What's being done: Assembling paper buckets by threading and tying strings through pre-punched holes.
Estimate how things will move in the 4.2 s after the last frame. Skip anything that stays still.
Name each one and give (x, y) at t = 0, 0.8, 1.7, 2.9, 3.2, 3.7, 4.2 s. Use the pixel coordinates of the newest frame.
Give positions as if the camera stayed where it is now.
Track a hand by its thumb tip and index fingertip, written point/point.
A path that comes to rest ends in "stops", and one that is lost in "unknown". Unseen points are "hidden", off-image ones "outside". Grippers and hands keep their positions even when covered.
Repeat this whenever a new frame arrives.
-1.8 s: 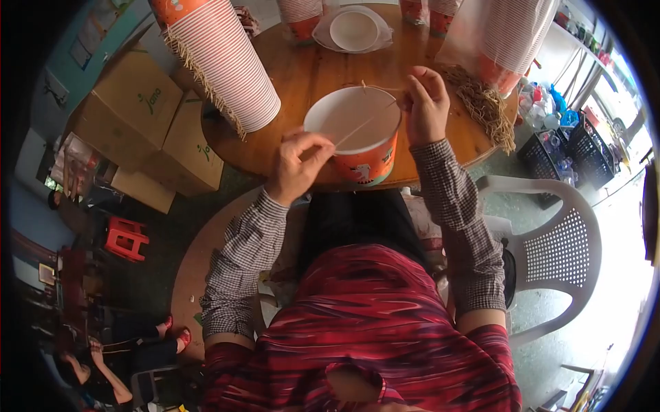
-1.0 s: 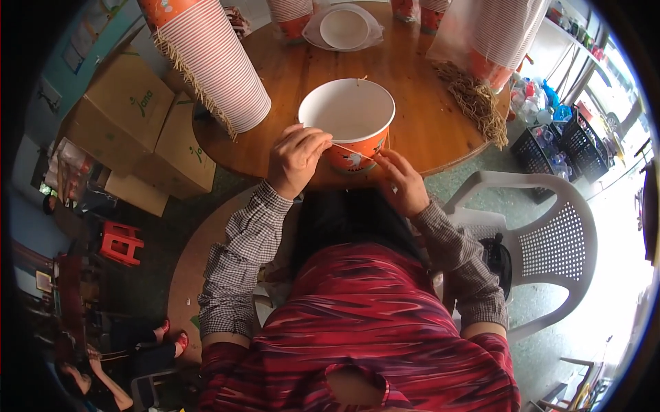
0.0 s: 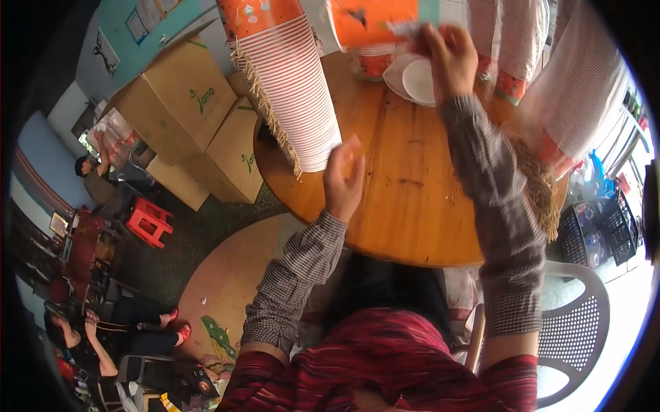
orange paper bucket with string handle: (373, 21) (276, 3) (256, 7) stops
orange trick-or-treat paper bucket: (421, 80) (421, 80) (421, 80) (432, 80) (432, 84) (440, 119) (431, 134)
short stack of nested paper buckets: (419, 81) (419, 81) (419, 81) (431, 76) (430, 76) (437, 104) (429, 116)
clear plastic sleeve: (395, 76) (395, 76) (395, 76) (453, 70) (447, 68) (451, 88) (450, 110)
left hand: (362, 155)/(355, 140) (401, 200)/(399, 186) (391, 194)/(391, 178) (420, 102)/(407, 87) (419, 97)/(407, 88) (403, 135)/(401, 123) (406, 101)/(405, 105)
right hand: (426, 28)/(432, 32) outside (415, 126)/(413, 119) (446, 90)/(468, 76) (446, 99)/(447, 92) (459, 149)/(466, 133) (459, 163)/(467, 143)

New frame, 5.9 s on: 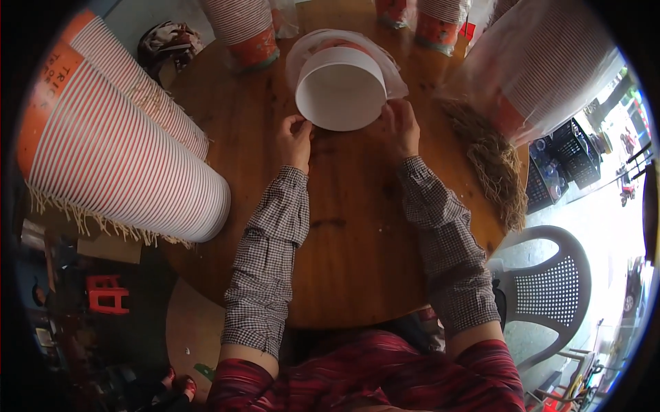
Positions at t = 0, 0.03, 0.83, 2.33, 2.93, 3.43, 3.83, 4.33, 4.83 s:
orange trick-or-treat paper bucket: (340, 95) (341, 94) (316, 97) (342, 117) (337, 126) stops
short stack of nested paper buckets: (339, 60) (340, 59) (313, 59) (325, 73) stops
piece of tan twine: hidden hidden hidden hidden (494, 138) (450, 174) (442, 181) (442, 183) (363, 178)
left hand: (306, 118)/(303, 116) (308, 117)/(305, 116) (295, 124)/(289, 124) (310, 139)/(299, 129) (348, 172)/(346, 154) (395, 182)/(419, 185) (397, 191)/(408, 195) (398, 198)/(401, 203) (297, 182)/(303, 187)
right hand: (390, 105)/(391, 100) (387, 107)/(390, 102) (354, 111)/(362, 108) (480, 162)/(482, 163) (503, 127)/(500, 125) (426, 163)/(411, 155) (417, 180)/(399, 170) (418, 178)/(403, 172) (470, 140)/(464, 140)

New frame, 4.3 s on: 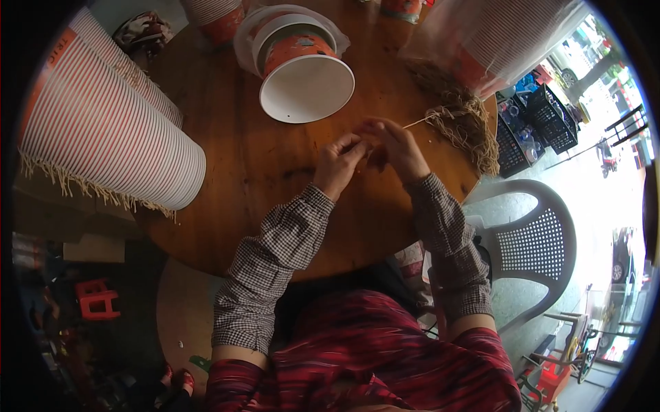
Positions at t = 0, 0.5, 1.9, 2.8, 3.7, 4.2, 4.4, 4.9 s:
piece of tan twine: (409, 125) (332, 122) (362, 127) (360, 128) (363, 129) (359, 127) (358, 126) (354, 121)
left hand: (367, 140)/(371, 146) (269, 131)/(275, 135) (288, 130)/(289, 150) (284, 132)/(287, 155) (283, 130)/(287, 143) (278, 130)/(284, 145) (274, 133)/(281, 145) (280, 139)/(279, 141)
right hand: (385, 121)/(371, 119) (437, 92)/(431, 94) (307, 129)/(303, 136) (303, 135)/(299, 136) (302, 142)/(303, 139) (302, 141)/(299, 137) (303, 142)/(297, 137) (302, 151)/(298, 134)

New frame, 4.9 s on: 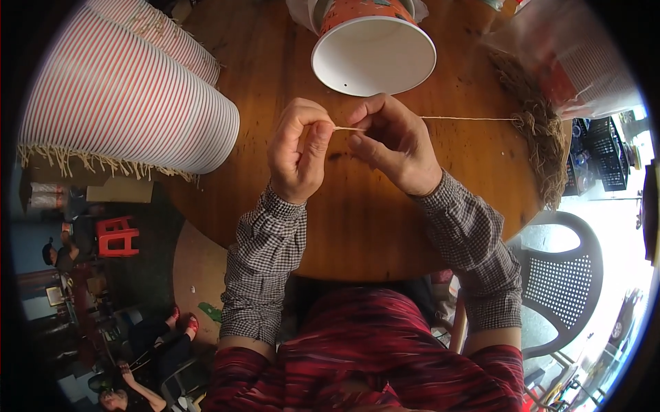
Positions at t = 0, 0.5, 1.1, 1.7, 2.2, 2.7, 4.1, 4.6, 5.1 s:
orange trick-or-treat paper bucket: (372, 44) (372, 44) (372, 44) (372, 44) (372, 44) (341, 44) (337, 55) stops
piece of tan twine: (429, 117) (427, 115) (431, 115) (448, 123) (472, 121) (468, 115) (448, 120) stops
left hand: (329, 121)/(328, 123) (333, 120)/(330, 120) (341, 119)/(339, 117) (360, 105)/(355, 105) (365, 103)/(364, 94) (370, 101)/(353, 68) (353, 112)/(344, 83) (359, 116)/(354, 86) (362, 109)/(360, 100)
right hand: (356, 141)/(353, 117) (350, 146)/(354, 116) (353, 135)/(357, 119) (370, 116)/(375, 117) (402, 91)/(402, 93) (395, 88)/(392, 88) (376, 102)/(379, 97) (370, 103)/(377, 97) (371, 106)/(375, 92)

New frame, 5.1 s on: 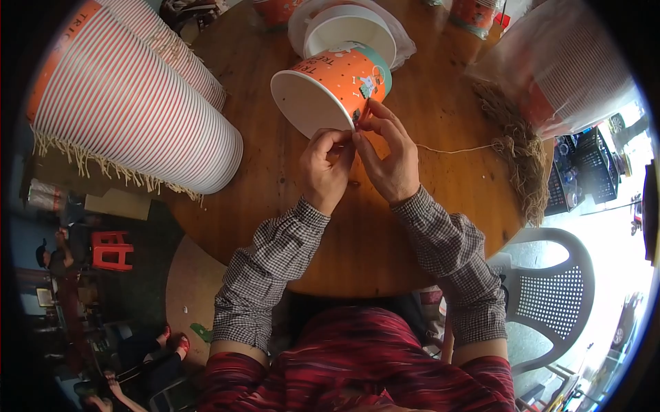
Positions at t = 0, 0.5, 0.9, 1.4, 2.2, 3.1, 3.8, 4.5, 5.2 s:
orange trick-or-treat paper bucket: (330, 90) (324, 88) (325, 90) (321, 93) (316, 91) (305, 88) (310, 89) stops
piece of tan twine: (426, 147) (422, 148) (423, 148) (420, 148) (412, 147) (421, 156) (370, 157) (380, 146) (386, 157)
left hand: (354, 141)/(352, 132) (341, 133)/(340, 129) (332, 131)/(334, 122) (336, 131)/(340, 128) (335, 131)/(335, 127) (341, 131)/(343, 124) (346, 133)/(350, 132) (347, 135)/(347, 130) (356, 142)/(358, 140)
right hand: (362, 138)/(366, 125) (356, 143)/(356, 122) (356, 145)/(353, 123) (356, 148)/(353, 126) (351, 154)/(349, 124) (367, 150)/(359, 140) (363, 144)/(364, 129) (378, 129)/(384, 129) (360, 145)/(370, 147)

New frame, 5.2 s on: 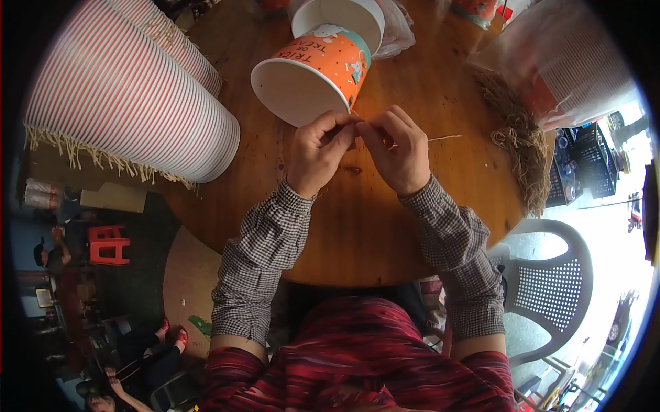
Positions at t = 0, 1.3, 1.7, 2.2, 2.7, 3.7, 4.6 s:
orange trick-or-treat paper bucket: (311, 75) (318, 78) (319, 76) (311, 77) (324, 80) (314, 78) (316, 77)
piece of tan twine: (390, 142) (390, 144) (390, 144) (391, 142) (382, 152) (371, 159) (373, 125)
left hand: (359, 127)/(361, 124) (350, 121)/(354, 121) (353, 123)/(350, 122) (355, 129)/(355, 123) (347, 126)/(356, 127) (348, 125)/(355, 123) (337, 131)/(336, 122)
right hand: (363, 129)/(374, 132) (364, 132)/(370, 129) (366, 137)/(372, 133) (370, 136)/(376, 130) (362, 130)/(365, 127) (367, 125)/(365, 123) (381, 122)/(383, 127)

